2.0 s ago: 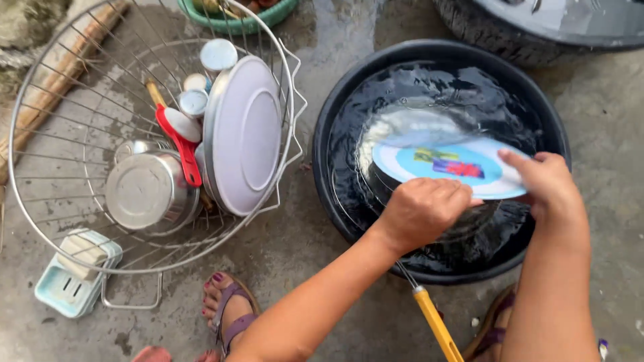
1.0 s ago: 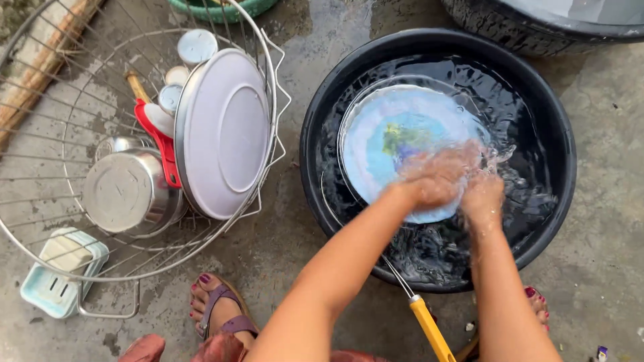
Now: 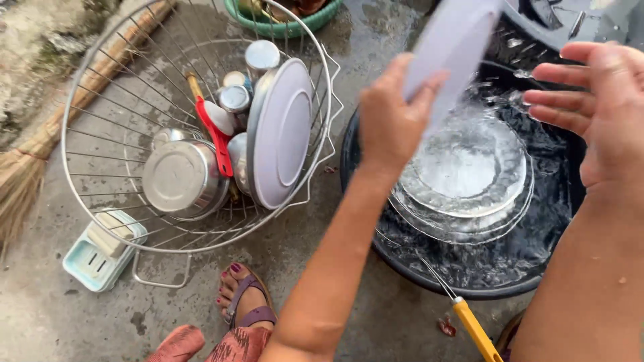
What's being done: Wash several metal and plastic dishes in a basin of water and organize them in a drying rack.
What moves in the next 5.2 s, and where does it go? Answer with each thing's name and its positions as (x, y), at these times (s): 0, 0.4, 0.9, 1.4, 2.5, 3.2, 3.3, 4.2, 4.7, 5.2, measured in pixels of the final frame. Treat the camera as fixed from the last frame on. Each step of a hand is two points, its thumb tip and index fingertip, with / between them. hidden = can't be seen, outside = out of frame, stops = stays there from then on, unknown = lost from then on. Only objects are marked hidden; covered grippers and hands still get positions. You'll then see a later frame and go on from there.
lavender plastic plate with blue printed face: (453, 55) (265, 78) (280, 99) (277, 123) stops
steel plate with embossed rim: (463, 163) (463, 163) (463, 163) (455, 153) (454, 165) (463, 147) (469, 136) (449, 163) (454, 175) (430, 92)
deep steel plate with red mark: (463, 206) (463, 206) (463, 206) (463, 206) (463, 206) (463, 206) (463, 206) hidden hidden (461, 181)
left hand: (442, 73)/(425, 62) (248, 37)/(210, 2) (273, 105)/(241, 80) (297, 131)/(238, 68) (490, 173)/(507, 143) (473, 187)/(479, 178) (477, 173)/(477, 168) (456, 155)/(437, 117) (441, 139)/(442, 126) (426, 170)/(421, 153)
right hand: (608, 59)/(571, 55) (550, 96)/(538, 93) (543, 116)/(534, 116) (398, 193)/(413, 145) (518, 163)/(482, 154) (496, 176)/(492, 169) (521, 163)/(495, 163) (509, 159)/(495, 170) (504, 167)/(506, 161) (491, 69)/(479, 55)

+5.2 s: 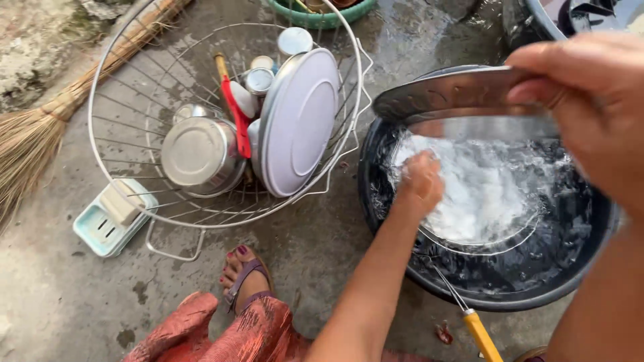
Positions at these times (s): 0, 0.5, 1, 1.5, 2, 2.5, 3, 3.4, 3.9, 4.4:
steel plate with embossed rim: (463, 96) (311, 137) (325, 121) stops
deep steel plate with red mark: (473, 191) (465, 171) (458, 169) (473, 160) (520, 136) (520, 130) (478, 156) (478, 176) (528, 117) (489, 169)
left hand: (440, 177)/(437, 161) (473, 224)/(475, 196) (479, 235)/(475, 233) (520, 142)/(494, 160) (537, 52)/(508, 100) (416, 92)/(418, 108) (511, 211)/(539, 181) (459, 135)/(456, 115) (420, 54)/(451, 60) (422, 127)/(418, 132)
right hand: (530, 77)/(520, 62) (304, 111)/(296, 121) (510, 153)/(504, 142) (506, 200)/(514, 171) (524, 162)/(559, 159) (614, 117)/(595, 124) (555, 167)/(537, 192) (541, 174)/(534, 164) (562, 182)/(585, 116) (423, 205)/(413, 178)

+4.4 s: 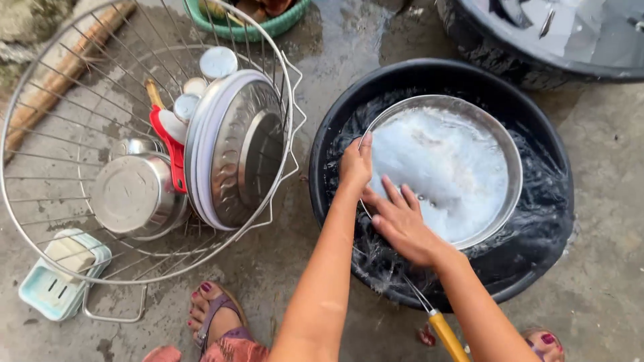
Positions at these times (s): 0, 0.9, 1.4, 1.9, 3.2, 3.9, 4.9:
deep steel plate with red mark: (441, 171) (444, 151) (445, 75) hidden (29, 101) (34, 105) (47, 100)
left hand: (369, 134)/(368, 137) (369, 143)/(365, 142) (404, 68)/(402, 44) unknown
right hand: (375, 222)/(362, 194) (417, 161)/(426, 133) (459, 140)/(479, 136) outside (94, 204)/(62, 173) (96, 190)/(50, 130) (152, 133)/(114, 98)

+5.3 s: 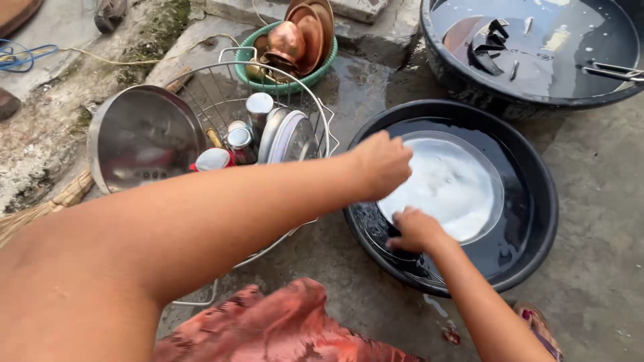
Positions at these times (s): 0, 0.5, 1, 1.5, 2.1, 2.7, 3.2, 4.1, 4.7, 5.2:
lavender plastic plate with blue printed face: (283, 139) (283, 139) (283, 139) (283, 139) (283, 139) (283, 139) (283, 139) (283, 139) (276, 148) (262, 135)
steel plate with embossed rim: (301, 143) (301, 143) (301, 143) (301, 143) (301, 143) (301, 143) (301, 143) (301, 143) (284, 153) hidden
large deep steel plate: (441, 189) (442, 175) (439, 167) (435, 188) (427, 192) (430, 194) (441, 193) (433, 184) (388, 115) (289, 150)
left hand: (386, 178)/(385, 173) (441, 184)/(425, 200) (443, 113)/(435, 137) (373, 149)/(366, 148) (414, 172)/(412, 162) (370, 151)/(376, 161) (379, 158)/(378, 159) (374, 187)/(357, 182) (297, 153)/(253, 134) (280, 146)/(276, 138)
right hand: (390, 233)/(397, 216) (424, 213)/(426, 210) (451, 175)/(477, 178) (490, 160)/(486, 169) (478, 184)/(467, 179) (415, 223)/(390, 194) (421, 166)/(431, 141) (388, 222)/(380, 207) (423, 99)/(393, 91) (273, 173)/(243, 171)

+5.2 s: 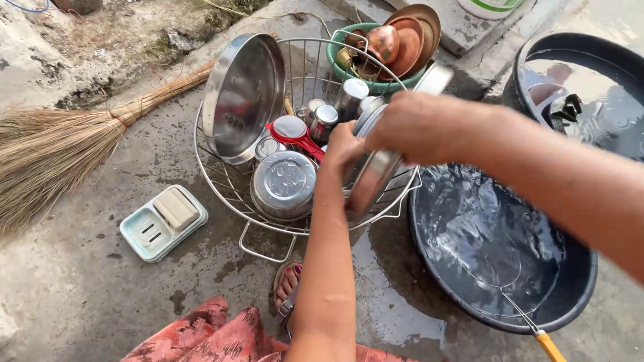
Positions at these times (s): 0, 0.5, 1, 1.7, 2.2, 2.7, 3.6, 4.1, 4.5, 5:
deep steel plate with red mark: (245, 98) (245, 98) (245, 98) (245, 98) (245, 98) (245, 98) (245, 98) (245, 98) (245, 98) (277, 133)
large deep steel plate: (394, 146) (390, 159) (369, 170) (369, 170) (369, 170) (369, 170) (369, 170) (369, 170) (343, 163) (367, 182)
wire roasting rack with yellow handle: (536, 331) (536, 331) (557, 332) (478, 285) (534, 253) (515, 124) (470, 128) (482, 101) (432, 110) (316, 135)
left hand: (375, 139)/(369, 130) (374, 139)/(383, 140) (446, 82)/(430, 72) (450, 216)/(423, 209) (439, 197)/(457, 208) (458, 239)/(448, 224) (467, 212)/(467, 199) (441, 161)/(447, 159) (303, 101)/(306, 115) (334, 150)/(319, 123)
right hand: (413, 164)/(380, 152) (372, 185)/(356, 165) (488, 290)/(490, 260) (450, 249)/(457, 225) (507, 204)/(504, 202) (566, 70)/(552, 67) (468, 106)/(457, 113) (498, 71)/(481, 89) (432, 63)/(407, 85) (311, 108)/(299, 123)

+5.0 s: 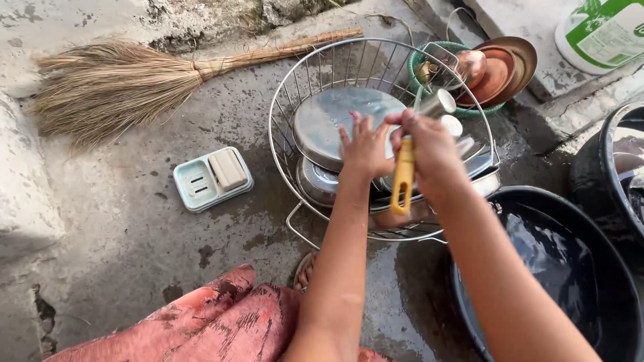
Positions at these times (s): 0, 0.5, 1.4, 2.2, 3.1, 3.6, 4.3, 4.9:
deep steel plate with red mark: (350, 126) (340, 76) (342, 68) (379, 90) stops
wire roasting rack with yellow handle: (409, 138) (398, 139) (340, 171) stops
steel spoon: hidden hidden hidden hidden (534, 302) outside (539, 207) (531, 212)
left hand: (403, 159)/(395, 129) (343, 71)/(337, 48) (332, 61)/(323, 39) (482, 311)/(484, 306) (515, 308)/(511, 291) (493, 260)/(490, 258) (496, 274)/(489, 257) (497, 269)/(493, 250)
right hand: (411, 110)/(391, 122) (405, 117)/(388, 129) (428, 133)/(430, 107) (480, 333)/(479, 325) (526, 293)/(527, 290) (609, 209)/(608, 201) (506, 213)/(499, 208) (503, 222)/(499, 205)

